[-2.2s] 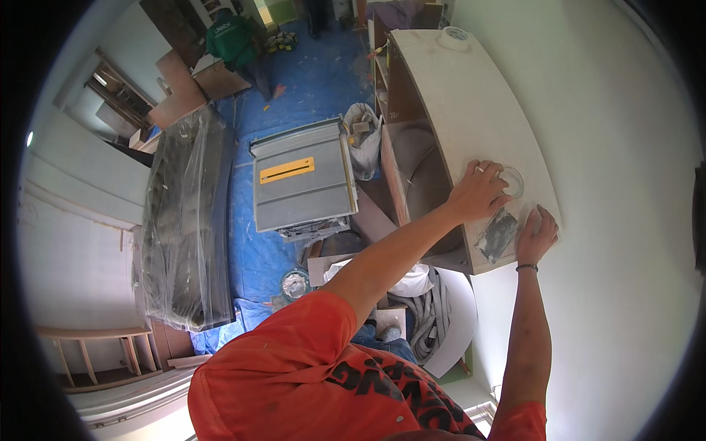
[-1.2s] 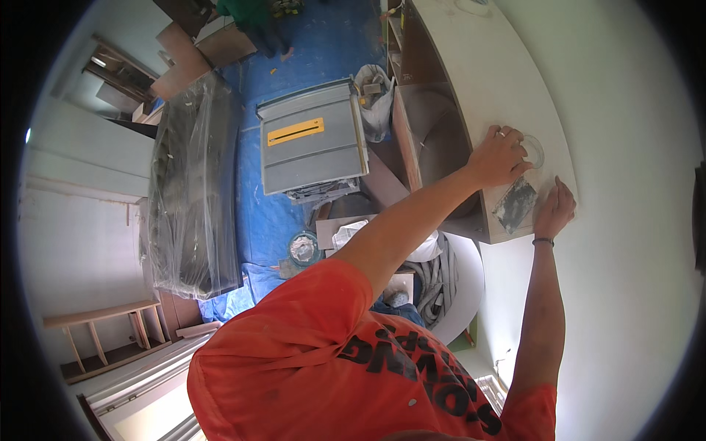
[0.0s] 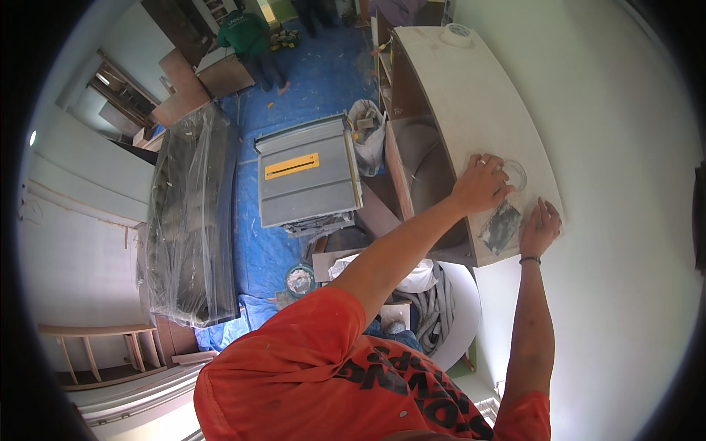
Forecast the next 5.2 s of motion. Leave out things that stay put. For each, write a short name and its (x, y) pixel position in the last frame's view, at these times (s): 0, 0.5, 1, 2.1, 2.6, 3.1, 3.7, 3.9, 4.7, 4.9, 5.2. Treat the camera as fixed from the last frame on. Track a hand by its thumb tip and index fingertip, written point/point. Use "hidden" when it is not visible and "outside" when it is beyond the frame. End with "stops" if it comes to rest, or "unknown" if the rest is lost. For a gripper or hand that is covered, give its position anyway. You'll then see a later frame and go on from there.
left hand: (510, 190)/(504, 181) (508, 191)/(503, 180) (508, 188)/(504, 178) (507, 185)/(504, 170) (371, 256)/(371, 246) (422, 214)/(424, 200) (508, 237)/(513, 209) stops

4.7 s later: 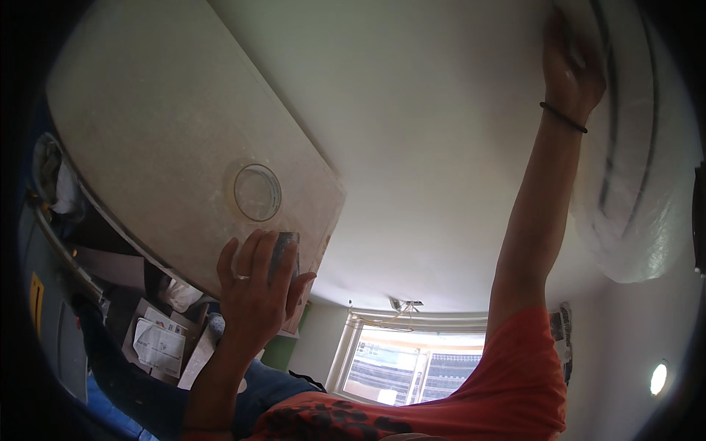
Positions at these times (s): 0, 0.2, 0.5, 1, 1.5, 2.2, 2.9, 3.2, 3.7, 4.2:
left hand: (306, 276)/(288, 248) (306, 274)/(290, 247) (306, 275)/(289, 246) (302, 272)/(283, 244) (292, 270)/(279, 246) (292, 269)/(279, 246) (289, 265)/(275, 246) (286, 260)/(274, 240) (285, 250)/(272, 232) (278, 249)/(264, 233)
right hand: (581, 40)/(567, 22) (573, 48)/(559, 23) (590, 93)/(579, 63) (555, 151)/(547, 136) (565, 184)/(566, 181) (560, 185)/(561, 178) (571, 176)/(574, 172) (553, 166)/(554, 160) (537, 146)/(540, 131) (550, 141)/(549, 123)

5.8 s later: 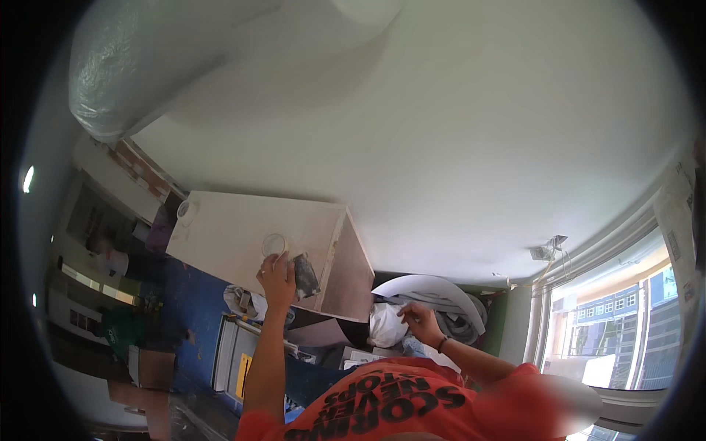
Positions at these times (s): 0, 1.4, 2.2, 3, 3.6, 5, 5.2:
thin roll of beige masking tape: (275, 246) (289, 272) (303, 279) (296, 290) (293, 291) (281, 294) (278, 297)
left hand: (293, 266)/(285, 255) (297, 288)/(289, 276) (316, 305)/(305, 296) (311, 310)/(304, 304) (309, 312)/(304, 306) (297, 312)/(293, 310) (295, 315)/(292, 313)
right hand: (407, 316)/(401, 315) (308, 291)/(298, 247) (311, 284)/(305, 259) (317, 296)/(314, 284) (319, 293)/(317, 287) (309, 301)/(307, 292) (307, 304)/(304, 296)

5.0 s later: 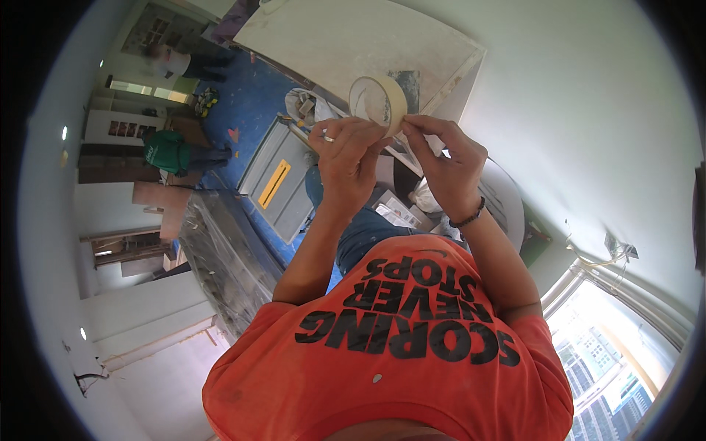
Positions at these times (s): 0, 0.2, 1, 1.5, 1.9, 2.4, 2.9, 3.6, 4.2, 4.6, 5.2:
thin roll of beige masking tape: (377, 106) (371, 108) (367, 106) (367, 111) (369, 110) (368, 110) (364, 110) (370, 112) (375, 111) (379, 107) (377, 104)
right hand: (409, 130)/(413, 118) (403, 133)/(406, 121) (401, 126)/(397, 118) (402, 128)/(402, 123) (405, 126)/(408, 119) (392, 130)/(407, 117) (399, 124)/(399, 113) (406, 123)/(402, 116) (411, 122)/(405, 115) (410, 121)/(408, 111) (409, 115)/(412, 107)

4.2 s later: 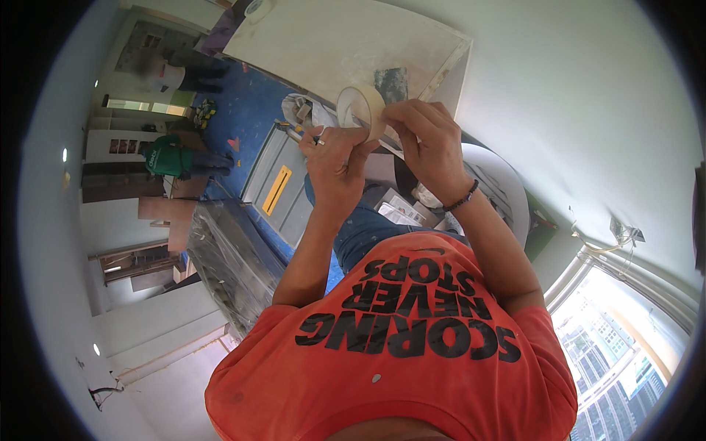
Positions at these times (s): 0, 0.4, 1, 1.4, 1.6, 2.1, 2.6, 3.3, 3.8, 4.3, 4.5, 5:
thin roll of beige masking tape: (361, 112) (364, 109) (362, 106) (356, 107) (364, 111) (355, 90) (297, 4) outside outside outside (269, 1) (277, 43)
left hand: (371, 142)/(367, 137) (372, 139)/(370, 134) (370, 134)/(368, 126) (373, 132)/(366, 126) (381, 142)/(373, 132) (380, 115)/(359, 110) (318, 28)/(305, 25) outside outside outside (288, 10)/(279, 9) (284, 47)/(282, 43)
right hand: (397, 121)/(390, 114) (396, 119)/(393, 110) (396, 114)/(397, 105) (382, 117)/(387, 96) (392, 111)/(393, 105) (421, 58)/(417, 57) outside unknown

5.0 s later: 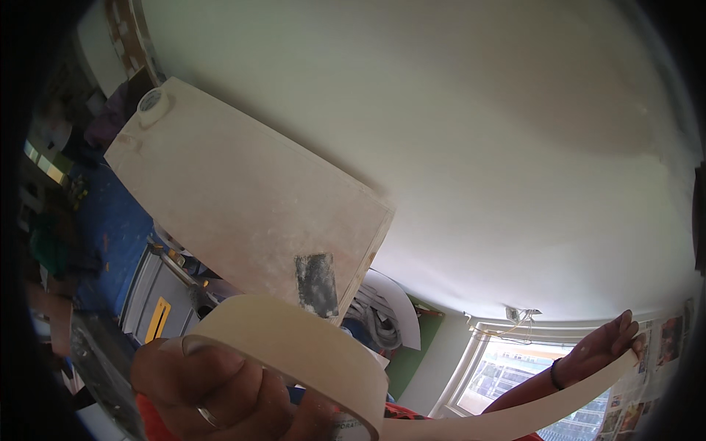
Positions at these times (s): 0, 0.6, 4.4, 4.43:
thin roll of beige masking tape: (285, 373) (313, 292) (293, 244) (293, 244)
left hand: (309, 389)/(304, 384) (314, 327)/(302, 324) unknown
right hand: (632, 338)/(628, 350) (622, 332)/(621, 336) unknown

